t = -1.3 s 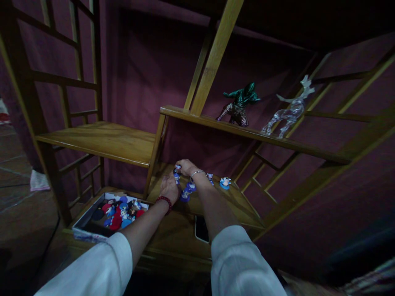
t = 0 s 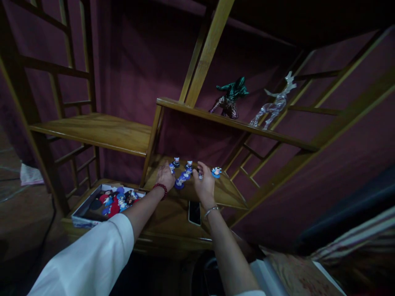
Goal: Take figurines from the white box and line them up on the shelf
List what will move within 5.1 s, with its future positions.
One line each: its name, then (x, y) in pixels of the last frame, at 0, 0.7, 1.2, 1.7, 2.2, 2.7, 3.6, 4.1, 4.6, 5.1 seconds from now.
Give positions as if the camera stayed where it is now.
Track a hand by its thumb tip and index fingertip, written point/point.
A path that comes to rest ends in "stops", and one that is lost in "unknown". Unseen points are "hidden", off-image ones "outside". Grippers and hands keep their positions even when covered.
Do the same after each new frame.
small figurine with purple base: (202, 175) (202, 175) (202, 175) (202, 175) (202, 175) (202, 177) (195, 174) stops
left hand: (173, 174)/(168, 162) (171, 176)/(167, 161) (167, 174)/(163, 159) (165, 175)/(161, 159) (166, 174)/(161, 158) (164, 176)/(159, 160) (163, 176)/(160, 160) (163, 177)/(159, 161) (159, 175)/(159, 161) (159, 175)/(159, 161)
right hand: (196, 170)/(198, 163) (187, 179)/(191, 167) (182, 174)/(183, 166) (180, 175)/(180, 167) (193, 175)/(192, 168) (198, 179)/(206, 173) (191, 176)/(195, 170) (196, 176)/(201, 171) (191, 187)/(190, 176) (176, 185)/(183, 177)

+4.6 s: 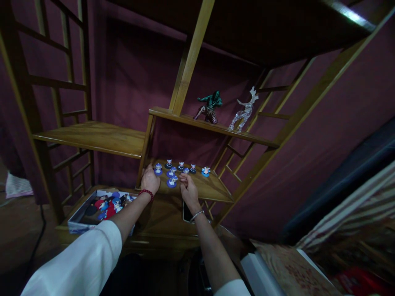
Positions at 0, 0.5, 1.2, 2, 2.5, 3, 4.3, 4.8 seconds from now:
small figurine with purple base: (172, 182) (173, 180) (180, 183) (197, 176) stops
left hand: (153, 176)/(153, 163) (154, 175)/(153, 163) (155, 176)/(154, 164) (155, 176)/(153, 164) (155, 175)/(155, 163) (166, 182)/(171, 177) (166, 183)/(169, 180) (166, 183)/(168, 181)
right hand: (183, 184)/(181, 175) (170, 183)/(175, 176) (176, 186)/(181, 180) (193, 178)/(198, 174) (198, 176)/(201, 173) (180, 178)/(179, 173) (186, 175)/(189, 171) (184, 175)/(190, 169)

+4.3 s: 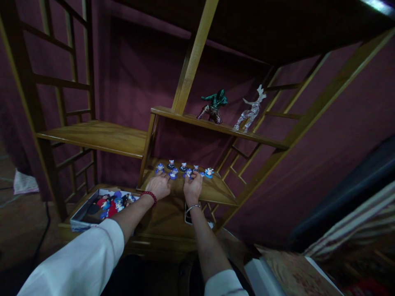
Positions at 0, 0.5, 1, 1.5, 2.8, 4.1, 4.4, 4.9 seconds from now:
left hand: (168, 184)/(170, 181) (167, 184)/(170, 182) (167, 183)/(169, 182) (167, 183)/(169, 182) (167, 183)/(169, 183) (157, 210)/(167, 192) (154, 215)/(165, 194) (153, 216)/(164, 194)
right hand: (188, 176)/(191, 172) (186, 176)/(193, 170) (185, 177)/(189, 174) (184, 177)/(189, 176) (196, 184)/(195, 180) (187, 204)/(189, 193) (185, 214)/(189, 195) (186, 214)/(188, 195)

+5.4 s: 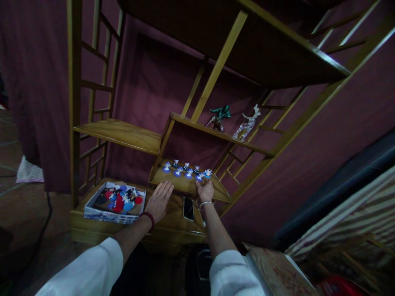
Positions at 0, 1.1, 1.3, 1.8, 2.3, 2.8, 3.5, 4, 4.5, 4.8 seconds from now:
left hand: (163, 203)/(174, 187) (164, 200)/(174, 186) (164, 201)/(174, 186) (165, 204)/(173, 186) (153, 212)/(163, 199) (122, 215)/(122, 214) (120, 206)/(123, 197) unknown
right hand: (198, 181)/(206, 178) (197, 177)/(203, 175) (197, 177)/(204, 175) (198, 187)/(198, 184) (160, 208)/(157, 206) (133, 214)/(129, 212) (99, 212)/(90, 212) (110, 205)/(105, 197) (122, 203)/(120, 197) (130, 206)/(130, 200)

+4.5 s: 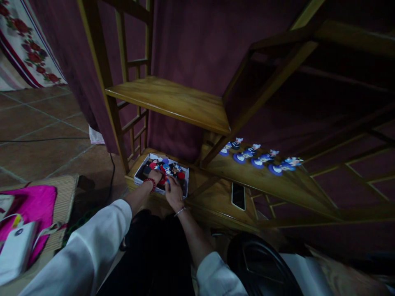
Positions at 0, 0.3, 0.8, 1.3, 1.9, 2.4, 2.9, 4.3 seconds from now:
left hand: (164, 173)/(162, 171) (162, 179)/(163, 177) (163, 181)/(163, 175) (165, 180)/(164, 178) (165, 180)/(166, 175) (164, 180)/(166, 172) (164, 180)/(168, 172) (165, 179)/(165, 179)
right hand: (167, 183)/(165, 176) (174, 184)/(174, 178) (174, 183)/(173, 178) (175, 185)/(170, 184) (176, 185)/(176, 176) (174, 183)/(173, 178) stops

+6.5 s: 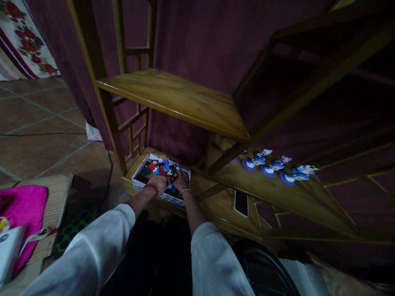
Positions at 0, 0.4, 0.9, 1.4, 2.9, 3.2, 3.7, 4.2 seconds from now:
left hand: (167, 182)/(172, 180) (167, 182)/(171, 180) (167, 182)/(171, 180) (166, 182)/(172, 179) (161, 176)/(161, 173) (162, 178)/(165, 170) (161, 180)/(161, 180) (163, 180)/(161, 179)
right hand: (176, 180)/(177, 171) (177, 179)/(176, 172) (179, 177)/(176, 173) (178, 177)/(176, 171) (175, 183)/(178, 175) (176, 183)/(178, 176) (177, 183)/(177, 178) (178, 184)/(176, 179)

